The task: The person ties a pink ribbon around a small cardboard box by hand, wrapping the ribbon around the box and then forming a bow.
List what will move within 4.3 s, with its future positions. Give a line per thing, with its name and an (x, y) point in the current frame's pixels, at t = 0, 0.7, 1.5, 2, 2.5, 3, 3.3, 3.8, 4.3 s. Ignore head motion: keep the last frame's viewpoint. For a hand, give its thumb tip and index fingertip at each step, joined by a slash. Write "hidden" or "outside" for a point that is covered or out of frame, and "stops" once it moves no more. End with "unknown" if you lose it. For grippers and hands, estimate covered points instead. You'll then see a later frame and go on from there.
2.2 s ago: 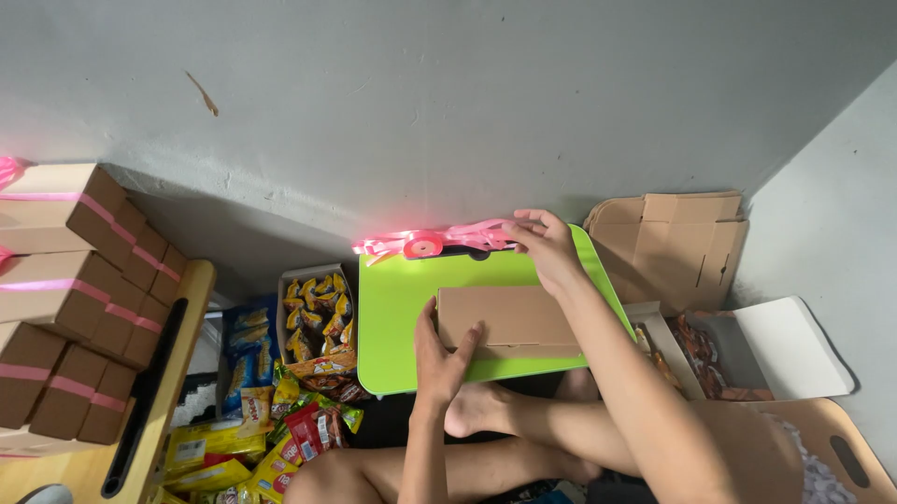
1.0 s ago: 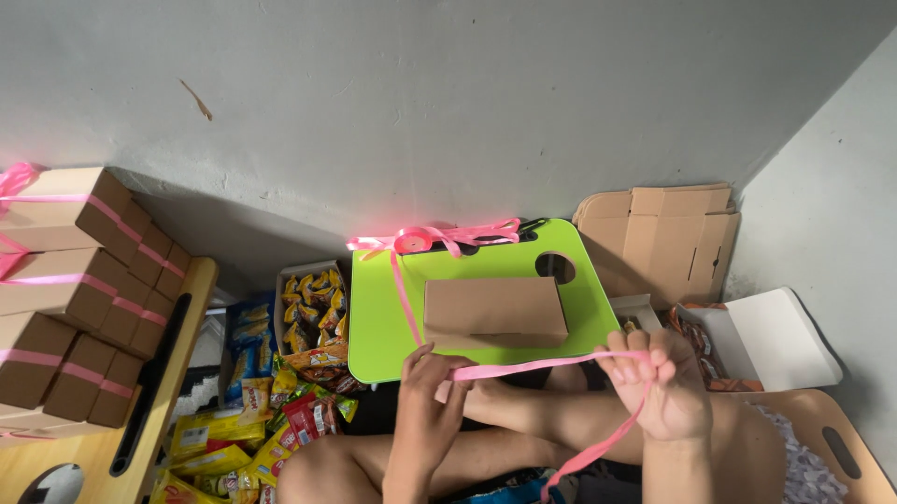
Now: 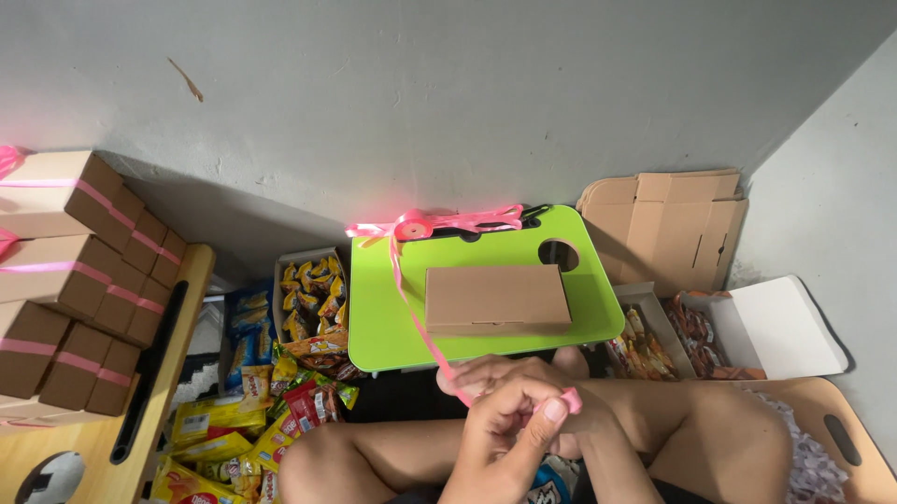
length of pink ribbon: (451, 375) (565, 353) (524, 325) (516, 324) (481, 322) (477, 324) (475, 327) (472, 324) (531, 312)
left hand: (562, 408)/(573, 411) (557, 452)/(558, 446) (487, 298)/(473, 301) (508, 372)/(533, 385) (466, 348)/(492, 344) (466, 352)/(495, 347) (461, 347)/(490, 342) (478, 350)/(501, 361) (499, 424)/(504, 441)
right hand: (509, 385)/(467, 383) (592, 319)/(575, 320) (527, 331)/(509, 331) (531, 322)/(480, 329) (508, 393)/(508, 406) (509, 360)/(504, 358) (489, 371)/(489, 366) (523, 342)/(514, 342) (544, 242)/(526, 260)

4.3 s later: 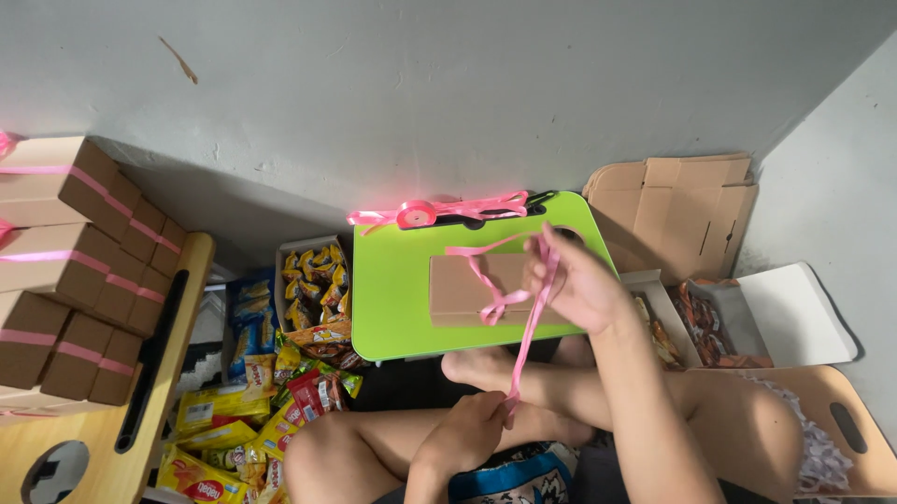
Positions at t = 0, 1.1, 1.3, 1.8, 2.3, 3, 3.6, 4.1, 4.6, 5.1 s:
length of pink ribbon: (535, 301) (493, 367) (496, 366) (497, 370) (498, 389) (496, 393) (492, 384) (468, 381) (498, 351) (493, 340)
left hand: (502, 413)/(508, 429) (465, 318)/(508, 322) (463, 320)/(487, 329) (456, 333)/(458, 352) (463, 344)/(458, 369) (460, 339)/(460, 362) (450, 338)/(454, 323) (408, 266)/(414, 261) (470, 245)/(479, 244) (482, 247)/(495, 247)
right hand: (549, 229)/(531, 248) (506, 344)/(524, 378) (521, 365)/(509, 361) (520, 368)/(507, 331) (492, 392)/(490, 350) (511, 364)/(505, 347) (508, 348)/(496, 336) (442, 322)/(439, 302) (499, 306)/(487, 302) (509, 330)/(500, 249)

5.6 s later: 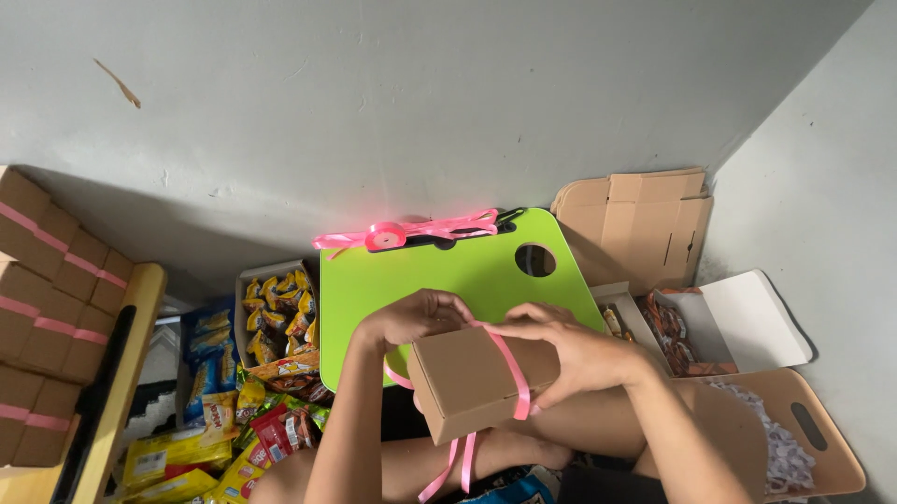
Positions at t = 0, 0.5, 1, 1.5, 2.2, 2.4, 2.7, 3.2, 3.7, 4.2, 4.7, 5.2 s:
small brown cardboard box: (493, 375) (491, 316) (480, 310) (484, 314) (486, 309) (483, 311) (481, 311) (482, 313) (482, 313) (482, 313) (484, 294) (480, 285)
length of pink ribbon: (520, 392) (495, 366) (479, 348) (487, 347) (493, 348) (489, 348) (485, 349) (483, 351) (489, 357) (490, 363) (488, 356) (485, 357)
left hand: (455, 330)/(471, 326) (480, 368)/(493, 358) (474, 360)/(479, 361) (485, 359)/(486, 358) (492, 365)/(488, 362) (485, 365)/(487, 367) (485, 368)/(485, 369) (485, 368)/(483, 364) (484, 374)/(485, 365) (479, 367)/(492, 365) (480, 334)/(479, 333) (481, 323)/(478, 326)
right hand: (540, 414)/(484, 330) (508, 364)/(495, 283) (495, 353)/(486, 274) (499, 355)/(479, 271) (499, 352)/(490, 269) (494, 354)/(485, 273) (495, 351)/(480, 276) (482, 355)/(490, 343) (491, 370)/(492, 365) (492, 368)/(492, 373) (494, 375)/(491, 379) (492, 379)/(498, 370)

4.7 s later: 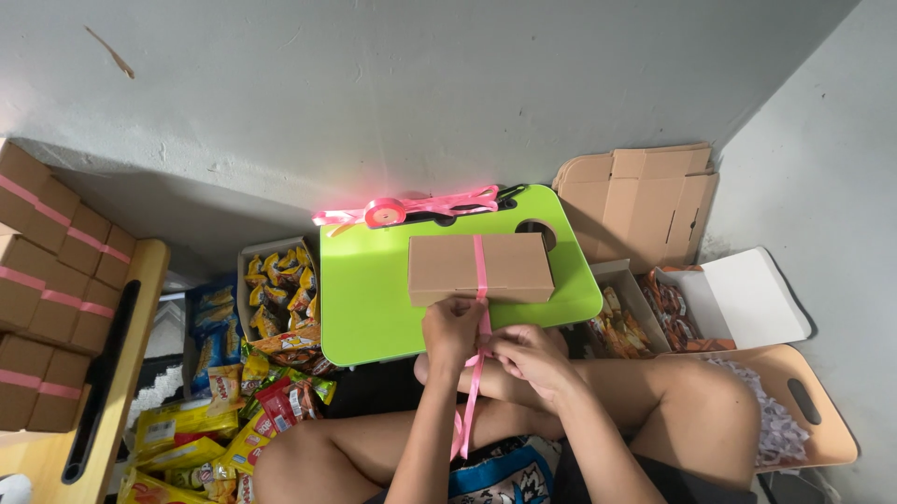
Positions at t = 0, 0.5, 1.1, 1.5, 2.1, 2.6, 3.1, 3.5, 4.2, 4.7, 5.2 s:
small brown cardboard box: (479, 267) (476, 258) (470, 263) (471, 265) (462, 282) stops
left hand: (476, 308)/(475, 307) (477, 298)/(474, 301) (466, 294)/(462, 301) (471, 298)/(466, 303) (475, 323)/(470, 324) (470, 334)/(467, 329) (468, 338)/(468, 327) (471, 345)/(470, 326) (461, 335)/(471, 336) (464, 328)/(461, 334) (462, 328)/(470, 322)
right hand: (489, 347)/(486, 351) (486, 350)/(493, 343) (488, 338)/(484, 342) (482, 362)/(480, 371) (482, 332)/(488, 318) (489, 339)/(483, 328) (486, 344)/(483, 328) (488, 345)/(477, 319) (476, 335)/(471, 317) stops

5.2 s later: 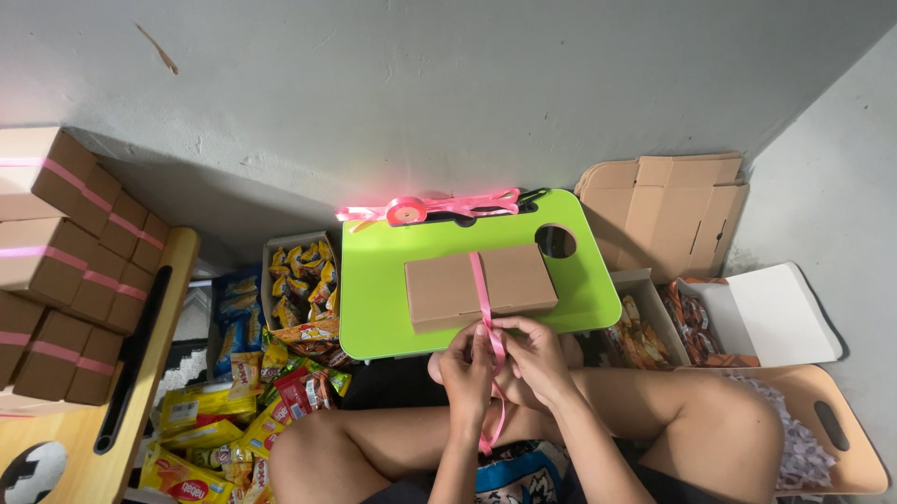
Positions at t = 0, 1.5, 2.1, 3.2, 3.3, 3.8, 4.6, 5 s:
length of pink ribbon: (489, 330) (482, 335) (483, 333) (485, 331) (484, 332) (484, 329) (482, 326) (472, 339)
left hand: (481, 332)/(488, 326) (477, 342)/(480, 332) (477, 334)/(477, 335) (479, 340)/(474, 338) (478, 340)/(473, 339) (469, 343)/(470, 336) (464, 339)/(450, 307) (461, 329)/(463, 272)
right hand: (496, 336)/(488, 324) (492, 357)/(485, 338) (567, 396)/(595, 413) (491, 338)/(489, 335) (490, 338)/(489, 333) (492, 333)/(495, 330) (506, 338)/(502, 324) (488, 345)/(479, 337)

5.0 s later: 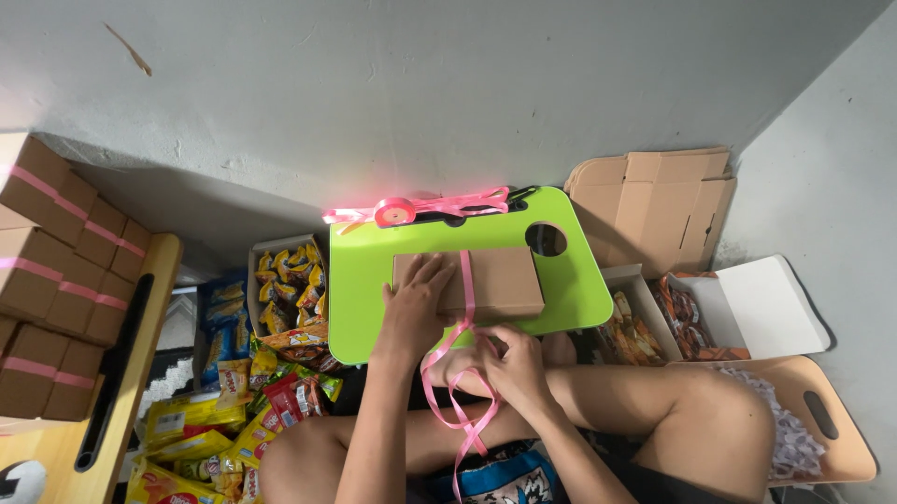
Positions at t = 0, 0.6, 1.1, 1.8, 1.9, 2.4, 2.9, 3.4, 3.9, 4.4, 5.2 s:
small brown cardboard box: (467, 284) (468, 287) (477, 292) (487, 291) (489, 290) (486, 295) (470, 309) (476, 318) (477, 323) (478, 313) (473, 306)
length of pink ribbon: (464, 336) (467, 336) (478, 338) (492, 337) (493, 338) (492, 340) (470, 359) (479, 363) (480, 365) (486, 349) (477, 339)
left hand: (452, 326)/(454, 269) (445, 315)/(444, 273) (402, 317)/(394, 315) (452, 346)/(462, 340) (437, 339)/(455, 330) (402, 314)/(428, 304) (371, 328)/(396, 320) (378, 332)/(405, 318) (382, 335)/(405, 327) (401, 320)/(418, 326) (406, 310)/(389, 306)
right hand: (480, 341)/(471, 334) (503, 301)/(477, 326) (503, 297)/(497, 324) (520, 304)/(513, 323) (519, 307)/(517, 326) (518, 314)/(512, 332) (514, 351)/(507, 342) (554, 342)/(553, 340) (569, 329)/(565, 333) (557, 302)/(546, 316) (551, 313)/(548, 315)

